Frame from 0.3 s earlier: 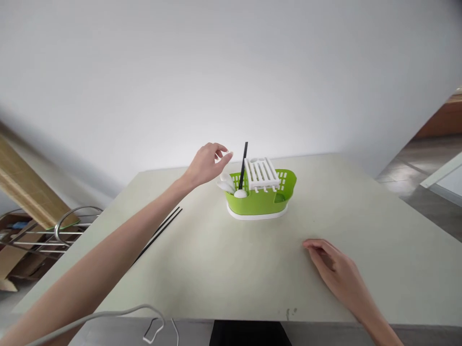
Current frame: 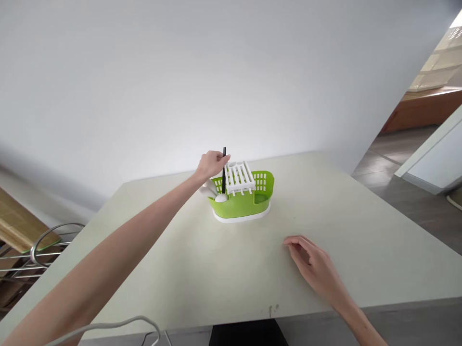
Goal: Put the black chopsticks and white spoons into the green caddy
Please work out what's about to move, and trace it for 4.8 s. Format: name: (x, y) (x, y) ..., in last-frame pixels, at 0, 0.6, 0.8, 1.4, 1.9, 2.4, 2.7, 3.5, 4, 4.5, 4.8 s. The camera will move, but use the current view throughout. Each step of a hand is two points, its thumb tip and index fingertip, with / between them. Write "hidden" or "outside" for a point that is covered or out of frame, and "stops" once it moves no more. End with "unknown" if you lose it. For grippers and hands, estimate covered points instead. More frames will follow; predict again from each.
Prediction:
pair of black chopsticks: (224, 173) (152, 165) (152, 231) hidden hidden hidden hidden hidden hidden hidden hidden
bunch of black chopsticks: hidden hidden hidden (129, 252) (129, 253) (125, 253) (117, 265) stops
white spoon: (222, 198) (222, 198) (222, 198) (222, 198) (222, 198) (222, 198) (222, 198) (202, 182) (139, 252) (144, 253) (141, 249)
left hand: (229, 155)/(227, 164) (125, 134)/(140, 144) (169, 203)/(165, 212) (157, 244)/(159, 233) (143, 252)/(140, 237) (131, 252)/(132, 241) (161, 237)/(159, 220) (192, 183)/(198, 182) (145, 223)/(134, 239) (158, 229)/(154, 234) (197, 196)/(195, 185)
right hand: (290, 246)/(284, 249) (288, 249)/(284, 251) (287, 252)/(283, 252) (283, 255)/(283, 253) (283, 255)/(284, 253) (284, 254)/(284, 253) (285, 253)/(284, 252) (289, 248)/(284, 249) (288, 252)/(284, 251) stops

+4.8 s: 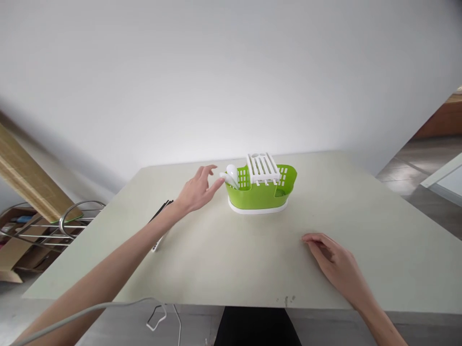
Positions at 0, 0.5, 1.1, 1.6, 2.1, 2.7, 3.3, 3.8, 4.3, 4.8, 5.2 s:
green utensil caddy: (261, 187) (261, 187) (261, 187) (261, 187) (261, 187) (264, 187) (206, 174) (181, 173) stops
white spoon: (230, 181) (232, 172) (181, 161) (177, 205) (175, 240) (174, 231) stops
white spoon: (233, 173) (234, 167) (182, 146) (185, 193) (189, 231) (191, 219) stops
left hand: (222, 178)/(217, 169) (240, 164)/(231, 164) (181, 122)/(173, 129) (193, 208)/(193, 211) (206, 205)/(191, 209) (272, 178)/(266, 158) (203, 164)/(209, 154) (182, 177)/(183, 163) (221, 244)/(217, 257) (223, 249)/(221, 259) (223, 250)/(221, 259)

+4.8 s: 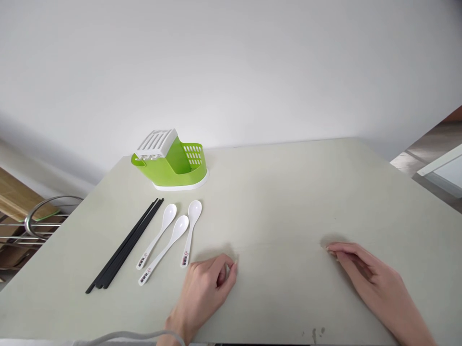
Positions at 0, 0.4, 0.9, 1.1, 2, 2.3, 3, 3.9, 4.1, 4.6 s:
bunch of black chopsticks: (126, 246) (126, 246) (126, 246) (126, 246) (126, 246) (126, 246) (126, 246) (123, 241) (123, 240) (119, 232)
left hand: (232, 266)/(229, 278) (231, 267)/(229, 277) (231, 267)/(229, 277) (231, 268)/(228, 279) (229, 271)/(227, 284) (227, 277)/(224, 289) (126, 254)/(118, 242) unknown

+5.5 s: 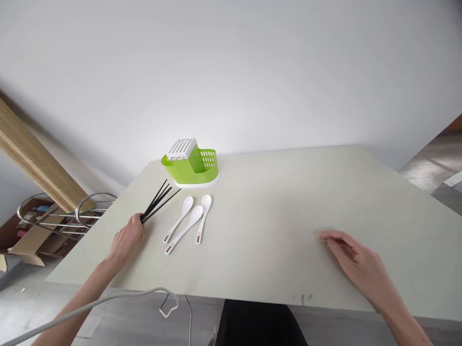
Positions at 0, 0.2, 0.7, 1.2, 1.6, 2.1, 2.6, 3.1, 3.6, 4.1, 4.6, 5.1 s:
bunch of black chopsticks: (147, 216) (157, 210) (234, 219) (243, 224) (244, 224) (239, 228) stops
white spoon: (180, 218) (180, 218) (180, 218) (180, 218) (180, 218) (180, 218) (188, 213) (191, 211) (271, 221) (275, 222) (279, 223) (277, 226)
white spoon: (186, 229) (186, 229) (186, 229) (186, 229) (186, 229) (186, 229) (192, 219) (192, 213) (272, 225) (276, 228) (280, 231) (278, 238)
white spoon: (203, 217) (203, 217) (203, 217) (203, 217) (203, 217) (203, 217) (203, 213) (198, 208) (282, 224) (290, 227) (298, 230) (299, 232)
left hand: (144, 224)/(145, 216) (157, 220)/(157, 214) (217, 234)/(226, 231) (244, 233)/(236, 229) (250, 234)/(239, 225) (203, 224)/(183, 208) (197, 222)/(186, 218) (193, 219)/(189, 222) (267, 229)/(264, 229) unknown

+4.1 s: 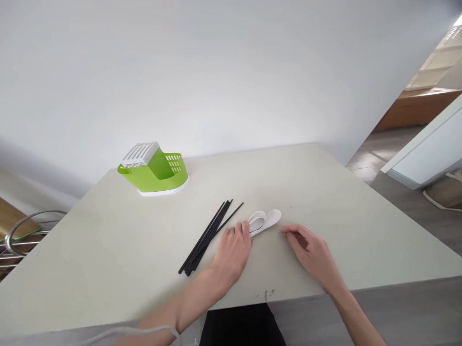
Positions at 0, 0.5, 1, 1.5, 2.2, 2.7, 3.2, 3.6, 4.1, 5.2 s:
green utensil caddy: (154, 172) (154, 172) (154, 172) (170, 170) (231, 169) (237, 170) stops
white spoon: (243, 233) (247, 235) (245, 243) stops
white spoon: (256, 229) (264, 231) stops
right hand: (288, 232)/(282, 235) (287, 232)/(282, 235) (288, 235)/(283, 236) (287, 236)/(283, 237) (287, 234)/(282, 235) (287, 233)/(282, 235) (291, 221)/(288, 221) (261, 192)/(256, 191) (277, 195)/(271, 193) (294, 204)/(289, 204)

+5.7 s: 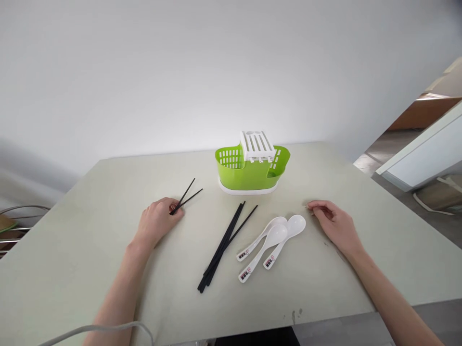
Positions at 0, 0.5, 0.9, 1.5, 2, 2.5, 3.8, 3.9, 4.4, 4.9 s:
pair of black chopsticks: (173, 211) (167, 189) (145, 197) (161, 205) (195, 206) (202, 216) (216, 139) (215, 143) (212, 145) (201, 149)
left hand: (179, 210)/(179, 212) (172, 191)/(176, 193) (164, 189)/(155, 212) (181, 197)/(168, 220) (206, 205)/(191, 225) (211, 212)/(197, 230) (211, 215)/(197, 229) (211, 215)/(198, 229) (214, 218)/(202, 231) (227, 236)/(220, 236)
right hand: (316, 209)/(309, 207) (315, 209)/(309, 208) (315, 210)/(308, 209) (316, 212)/(309, 210) (314, 211)/(308, 209) (250, 214)/(244, 203) (214, 113)/(216, 127) (212, 119)/(215, 132) (209, 135)/(215, 137) (275, 197)/(265, 193)

